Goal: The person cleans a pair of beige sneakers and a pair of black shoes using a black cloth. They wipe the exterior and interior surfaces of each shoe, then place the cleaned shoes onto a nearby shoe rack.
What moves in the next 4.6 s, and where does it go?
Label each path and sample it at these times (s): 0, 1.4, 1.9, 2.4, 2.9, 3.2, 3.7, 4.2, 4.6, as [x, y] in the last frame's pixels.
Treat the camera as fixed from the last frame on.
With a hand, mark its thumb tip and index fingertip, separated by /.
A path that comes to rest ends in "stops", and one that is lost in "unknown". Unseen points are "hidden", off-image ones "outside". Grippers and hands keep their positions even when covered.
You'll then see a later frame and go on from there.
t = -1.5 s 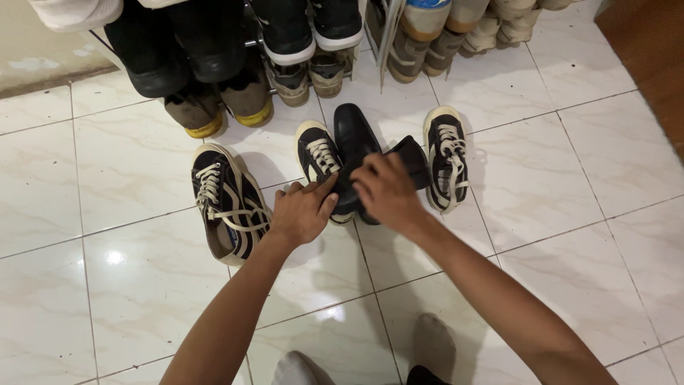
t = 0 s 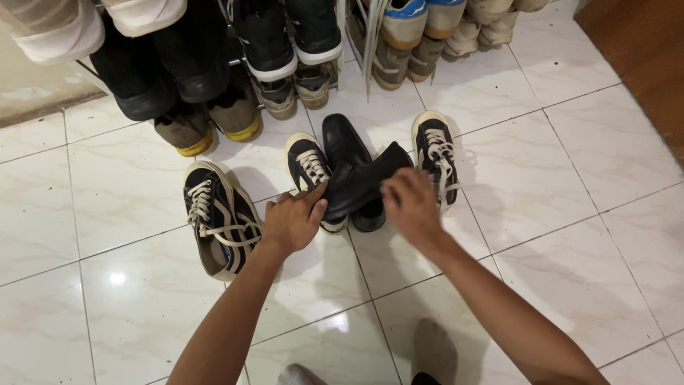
left hand: [320, 203]/[322, 182] [319, 200]/[321, 181] [321, 199]/[322, 181] [328, 194]/[324, 185] [326, 190]/[321, 184] [322, 185]/[318, 175] [360, 205]/[332, 179] [353, 207]/[333, 179] [352, 205]/[333, 178]
right hand: [384, 188]/[386, 184] [361, 195]/[361, 187] [398, 178]/[400, 171] [358, 198]/[356, 188] [395, 180]/[396, 169] [359, 204]/[356, 190] [407, 177]/[409, 166] [373, 189]/[373, 182] [396, 179]/[397, 172]

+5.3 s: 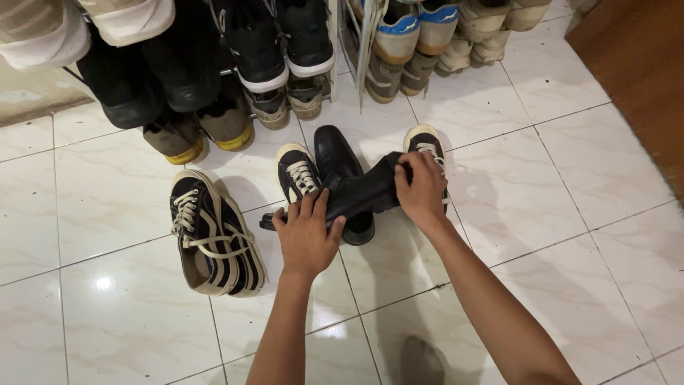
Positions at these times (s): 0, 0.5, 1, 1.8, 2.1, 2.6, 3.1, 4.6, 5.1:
small black cloth: [404, 167] [403, 168] [401, 168] hidden hidden [401, 179] hidden hidden [351, 195]
left hand: [342, 217]/[323, 189] [338, 220]/[326, 191] [335, 217]/[325, 191] [335, 216]/[324, 191] [334, 217]/[325, 190] [336, 216]/[327, 191] [338, 220]/[329, 192] [337, 217]/[329, 191] [363, 206]/[346, 185]
right hand: [398, 167]/[401, 161] [342, 221]/[340, 210] [389, 187]/[390, 179] [381, 200]/[380, 196] [345, 218]/[344, 213] [393, 194]/[393, 190] [354, 213]/[354, 209] [349, 210]/[350, 204] [369, 187]/[363, 175]

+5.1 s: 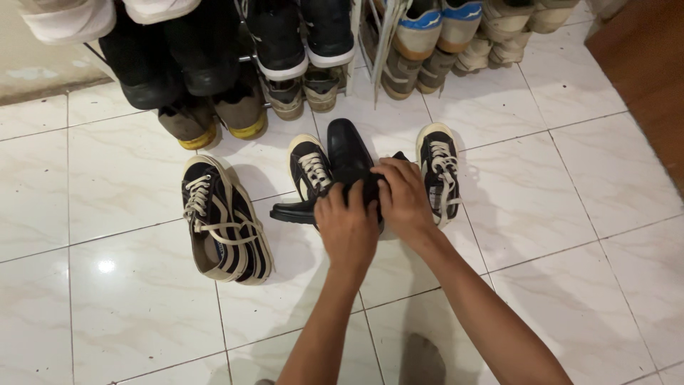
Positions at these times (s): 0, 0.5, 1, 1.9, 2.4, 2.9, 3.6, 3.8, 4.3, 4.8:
black leather dress shoe: [344, 199] [346, 200] [341, 197] [343, 197] [341, 215] [347, 215] stops
small black cloth: [363, 189] [294, 204] [346, 192] [354, 194] [320, 204] [306, 215] [343, 202] [297, 209] [341, 198] [288, 203]
left hand: [374, 201]/[359, 178] [304, 223]/[293, 199] [359, 215]/[359, 192] [357, 219]/[365, 199] [335, 215]/[320, 195] [321, 226]/[317, 203] [357, 217]/[349, 191] [305, 224]/[299, 201] [356, 212]/[348, 188] [296, 218]/[288, 198]
right hand: [381, 182]/[376, 170] [375, 191]/[371, 172] [381, 192]/[372, 172] [383, 215]/[373, 174] [373, 233]/[369, 208] [382, 235]/[384, 214] [378, 229]/[379, 219] [370, 231]/[375, 217] [376, 229]/[376, 220] [402, 194]/[406, 188]

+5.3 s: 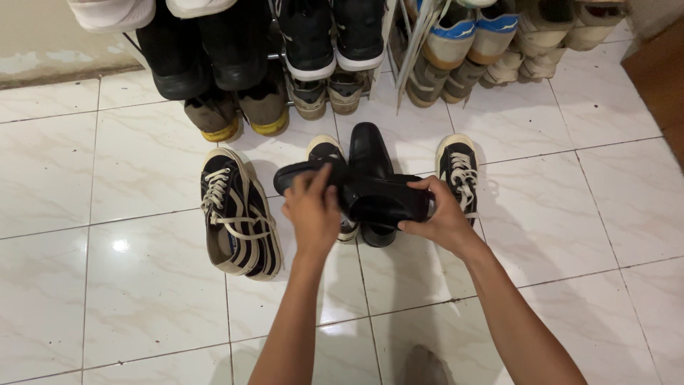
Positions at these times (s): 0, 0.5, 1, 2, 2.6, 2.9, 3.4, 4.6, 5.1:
black leather dress shoe: [358, 192] [359, 210] [355, 209] [364, 212] [366, 211] stops
small black cloth: [326, 173] [341, 194] [408, 199] [419, 198] [416, 192] [400, 198] [401, 203] [437, 188] [393, 191]
left hand: [333, 188]/[329, 165] [339, 221]/[352, 187] [399, 221]/[410, 192] [430, 220]/[426, 191] [369, 203]/[361, 183] [366, 205]/[358, 183] [369, 205]/[362, 180] [369, 203]/[368, 187] [370, 204]/[368, 186]
right hand: [403, 227]/[412, 191] [411, 241]/[421, 178] [409, 236]/[418, 175] [422, 195]/[416, 181] [401, 204]/[405, 182] [392, 215]/[387, 194] [397, 214]/[396, 199] [427, 193]/[426, 182] [389, 200]/[385, 191]

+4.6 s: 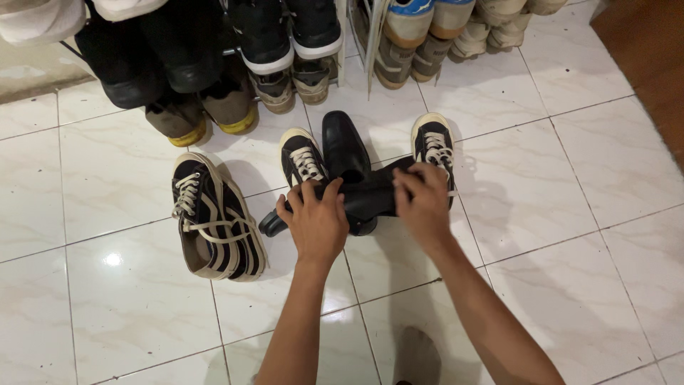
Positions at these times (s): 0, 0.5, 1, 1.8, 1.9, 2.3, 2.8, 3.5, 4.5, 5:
small black cloth: [407, 175] [363, 183] [415, 184] [410, 183] [403, 183] [405, 175] [397, 201] [419, 184] [400, 197] [419, 183]
left hand: [340, 198]/[337, 181] [341, 199]/[337, 180] [338, 195]/[336, 179] [356, 197]/[351, 181] [358, 198]/[353, 182] [358, 199]/[354, 179] [369, 201]/[356, 178] [385, 215]/[364, 176] stops
right hand: [398, 181]/[395, 170] [360, 192]/[355, 184] [407, 191]/[409, 177] [405, 185]/[407, 172] [393, 190]/[394, 177] [398, 184]/[399, 173] [390, 202]/[392, 192] [413, 188]/[421, 177] [389, 202]/[392, 191] [407, 186]/[411, 180]

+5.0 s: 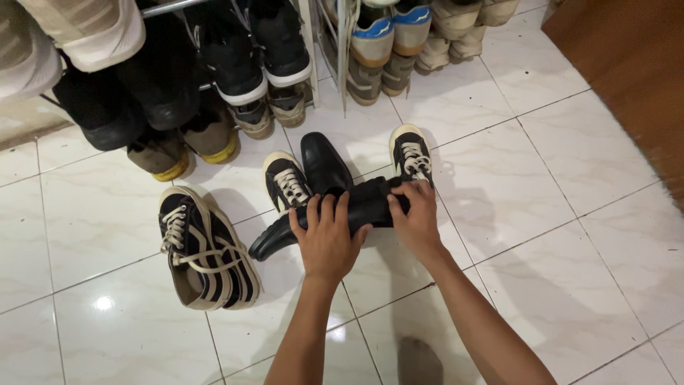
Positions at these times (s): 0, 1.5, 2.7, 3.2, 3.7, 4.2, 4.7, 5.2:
black leather dress shoe: [329, 216] [341, 227] [315, 235] [307, 233] [284, 234] [285, 228] [283, 238] [284, 234]
small black cloth: [399, 194] [416, 193] [364, 193] [337, 189] [320, 201] [334, 190] [301, 211] [330, 199]
left hand: [368, 228]/[343, 193] [366, 218]/[345, 200] [360, 225]/[317, 183] [338, 220]/[306, 191] [315, 225]/[285, 195] [309, 227]/[285, 199] [304, 229]/[280, 209] [302, 220]/[277, 210]
right hand: [388, 198]/[391, 191] [414, 193]/[417, 180] [358, 199]/[361, 177] [329, 193]/[330, 174] [313, 204]/[314, 183] [326, 189]/[326, 171] [293, 218]/[290, 204] [321, 198]/[323, 180]

